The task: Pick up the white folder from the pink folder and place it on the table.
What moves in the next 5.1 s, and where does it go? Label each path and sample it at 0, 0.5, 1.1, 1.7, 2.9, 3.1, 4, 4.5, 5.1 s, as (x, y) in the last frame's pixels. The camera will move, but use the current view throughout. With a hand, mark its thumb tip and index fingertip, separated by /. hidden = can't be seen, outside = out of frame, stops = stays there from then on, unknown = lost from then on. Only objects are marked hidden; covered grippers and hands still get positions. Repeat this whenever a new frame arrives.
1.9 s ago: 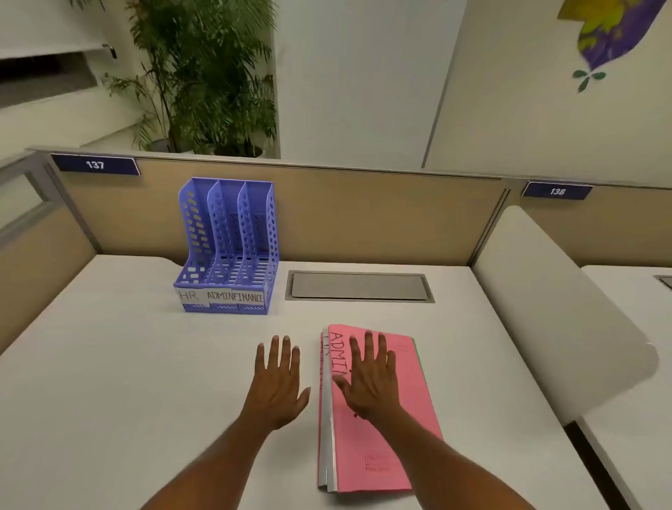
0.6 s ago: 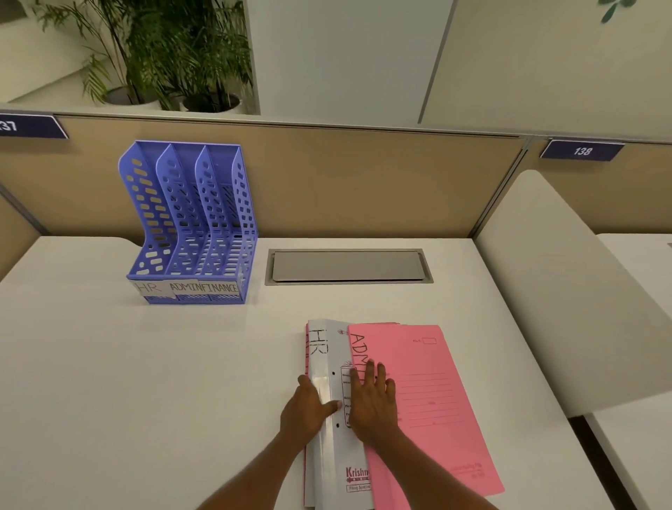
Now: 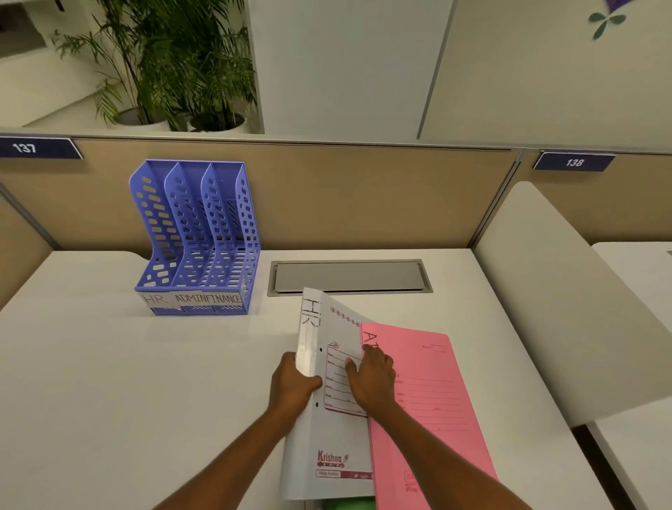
white HR folder with red printed form: (336, 405) (315, 354) (388, 357) (406, 408) (322, 352) (313, 345) (195, 354) (133, 375) (140, 366)
plain white HR folder: hidden (314, 483) (314, 483) (318, 415) (235, 373) (218, 383) (52, 288) outside hidden
left hand: (323, 380)/(304, 361) (287, 337)/(269, 315) (318, 340)/(322, 348) (318, 395)/(314, 395) (236, 318)/(232, 308) (219, 321)/(222, 315) (80, 379)/(84, 333) outside/(10, 356) (23, 373)/(22, 351)
right hand: (348, 359)/(363, 346) (348, 329)/(357, 334) (426, 352)/(426, 342) (439, 399)/(439, 387) (358, 340)/(359, 330) (344, 336)/(346, 323) (225, 346)/(230, 335) (140, 373)/(157, 359) (136, 353)/(149, 353)

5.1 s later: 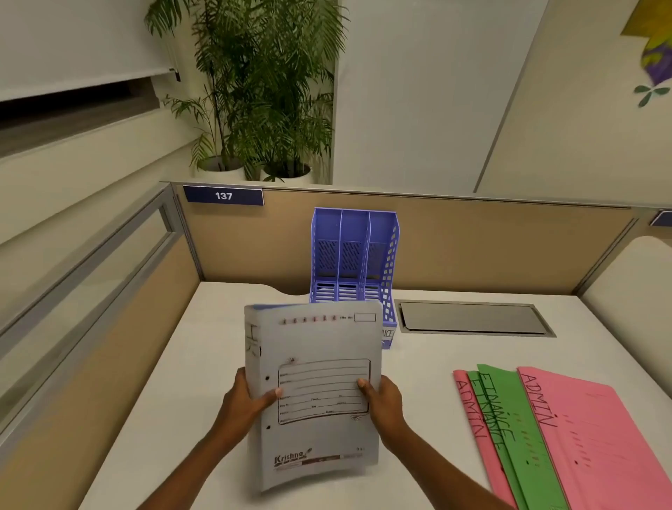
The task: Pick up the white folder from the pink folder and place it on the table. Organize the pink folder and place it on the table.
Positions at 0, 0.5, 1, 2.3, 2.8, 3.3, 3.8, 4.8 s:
white HR folder with red printed form: (318, 392) (295, 427) (288, 452) (272, 427) stops
pink ADMIN folder: (590, 442) (590, 442) (590, 442) (590, 442) (590, 442) (599, 460) (594, 455) (555, 430)
left hand: (283, 389)/(261, 369) (261, 400)/(241, 406) (258, 417)/(237, 428) (479, 390)/(456, 372) (552, 401)/(524, 390) (573, 436)/(541, 424) (587, 436)/(562, 426) (486, 394)/(494, 411)
right hand: (359, 377)/(360, 379) (339, 417)/(339, 407) (320, 441)/(339, 431) (505, 404)/(512, 393) (585, 406)/(597, 402) (616, 442)/(646, 441) (614, 435)/(638, 449) (591, 414)/(583, 404)

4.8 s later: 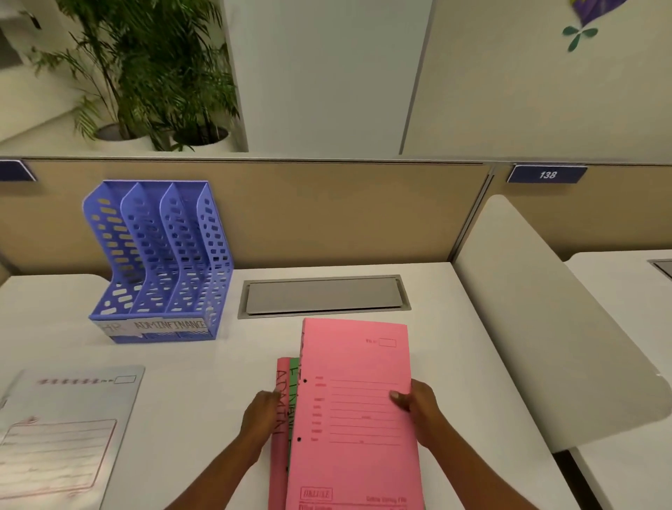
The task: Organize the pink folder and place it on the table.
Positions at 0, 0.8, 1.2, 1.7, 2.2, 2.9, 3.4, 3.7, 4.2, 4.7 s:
pink ADMIN folder: (354, 419) (389, 424) (364, 415) (315, 386) (263, 398) (179, 407) (169, 430) (181, 428) (179, 418) (184, 433)
pink ADMIN folder: (280, 431) (317, 424) (289, 412) (240, 393) (179, 426) (193, 308) (181, 355) (191, 352) (189, 326) hidden
left hand: (276, 389)/(286, 406) (321, 407)/(324, 399) (298, 381)/(306, 373) (248, 359)/(257, 345) (152, 354)/(200, 343) (115, 422)/(101, 370) (112, 454)/(95, 398) (126, 456)/(108, 403) (125, 439)/(102, 397) (141, 420)/(104, 411)
right hand: (390, 400)/(386, 389) (424, 409)/(422, 401) (401, 403)/(399, 391) (359, 371)/(356, 359) (318, 368)/(320, 358) (234, 384)/(256, 368) (211, 422)/(225, 403) (215, 428)/(230, 410) (211, 412)/(227, 398) (239, 401)/(245, 389)

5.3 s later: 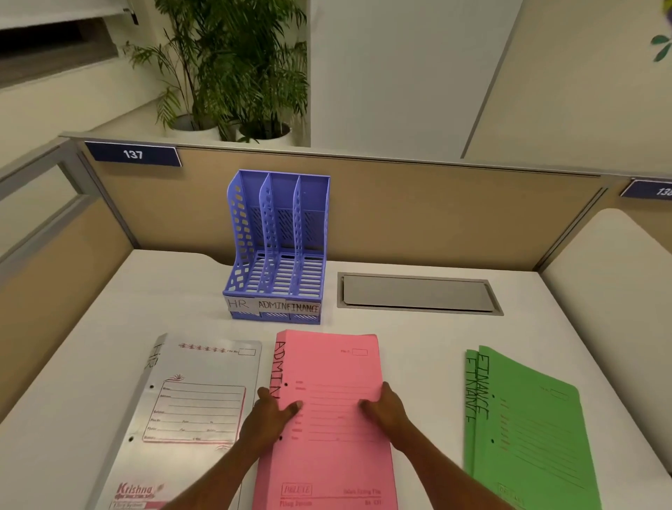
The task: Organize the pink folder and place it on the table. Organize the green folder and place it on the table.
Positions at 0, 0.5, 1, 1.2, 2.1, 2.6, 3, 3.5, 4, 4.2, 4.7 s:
green FINANCE folder: (533, 431) (533, 431) (533, 431) (533, 431) (533, 431) (541, 453) (531, 456) (566, 433) (594, 414) (580, 424) (569, 434)
green FINANCE folder: (469, 415) (469, 415) (469, 415) (469, 415) (469, 415) (469, 415) (469, 415) (469, 415) (469, 415) (500, 473) (499, 443)
left hand: (303, 401)/(275, 397) (297, 404)/(270, 399) (319, 400)/(294, 374) (350, 396)/(329, 367) (508, 414)/(479, 383) (511, 428)/(477, 406) (517, 440)/(477, 415) (542, 414)/(517, 387) (486, 402)/(471, 398) (495, 419)/(464, 401) (496, 413)/(486, 394)
right hand: (362, 402)/(372, 391) (351, 402)/(370, 391) (362, 400)/(383, 386) (384, 393)/(409, 384) (565, 430)/(573, 429) (573, 449)/(594, 456) (580, 452)/(577, 460) (614, 430)/(611, 438) (670, 420)/(670, 432) (663, 426)/(644, 434) (649, 431)/(628, 443)

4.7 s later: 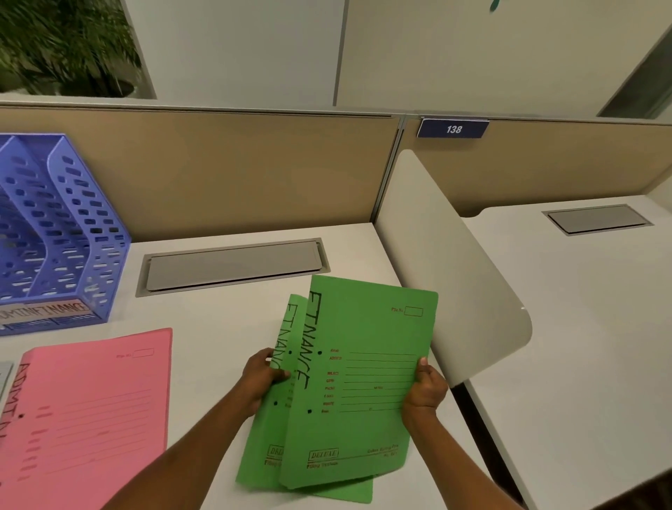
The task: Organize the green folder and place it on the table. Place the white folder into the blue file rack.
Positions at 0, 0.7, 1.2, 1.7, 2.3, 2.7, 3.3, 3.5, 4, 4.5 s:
green FINANCE folder: (359, 379) (334, 321) (306, 316) (305, 337) (285, 350) (280, 381) (283, 392) (282, 390) (287, 379) (287, 379)
green FINANCE folder: (275, 410) (259, 320) (297, 251) (296, 287) hidden hidden hidden hidden hidden hidden
left hand: (288, 377)/(285, 359) (270, 308)/(279, 300) (262, 337)/(251, 301) (268, 358)/(254, 327) (248, 333)/(223, 330) (239, 360)/(222, 359) (241, 387)/(226, 381) (241, 387)/(226, 380) (160, 431)/(136, 401) outside
right hand: (420, 359)/(406, 373) (393, 313)/(384, 328) (360, 313)/(357, 301) (354, 336)/(356, 323) (335, 324)/(335, 316) (315, 352)/(334, 333) (301, 374)/(323, 352) (298, 375)/(322, 354) (240, 386)/(271, 352) outside/(68, 405)

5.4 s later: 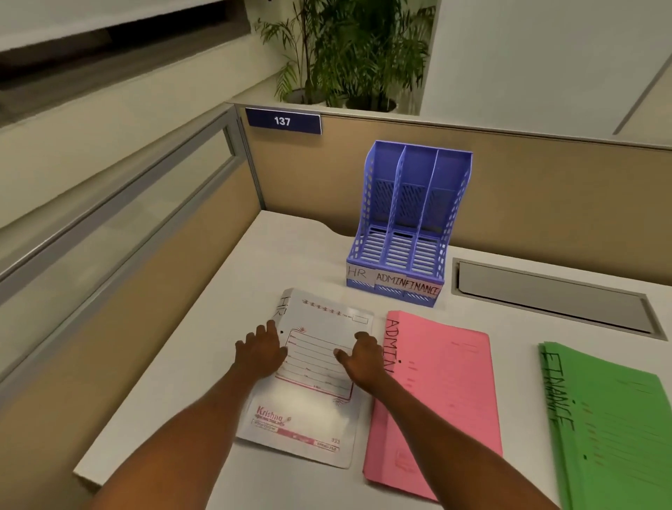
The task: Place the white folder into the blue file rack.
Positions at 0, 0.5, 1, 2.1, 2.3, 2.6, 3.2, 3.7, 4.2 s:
white HR folder with red printed form: (313, 370) (314, 376) (316, 372) (357, 186) (358, 174) (360, 174) (367, 168) (361, 189) (361, 204)
left hand: (286, 347)/(270, 327) (292, 355)/(264, 339) (292, 344)/(285, 330) (346, 199)/(323, 184) (351, 194)/(325, 183) (355, 200)/(331, 199) (363, 191)/(342, 190) (359, 211)/(340, 215) (367, 232)/(345, 233)
right hand: (333, 351)/(358, 336) (338, 342)/(367, 341) (337, 334)/(367, 342) (406, 120)/(387, 139) (402, 99)/(386, 123) (397, 97)/(386, 114) (394, 113)/(393, 120) (368, 130)/(375, 133) (365, 149)/(371, 159)

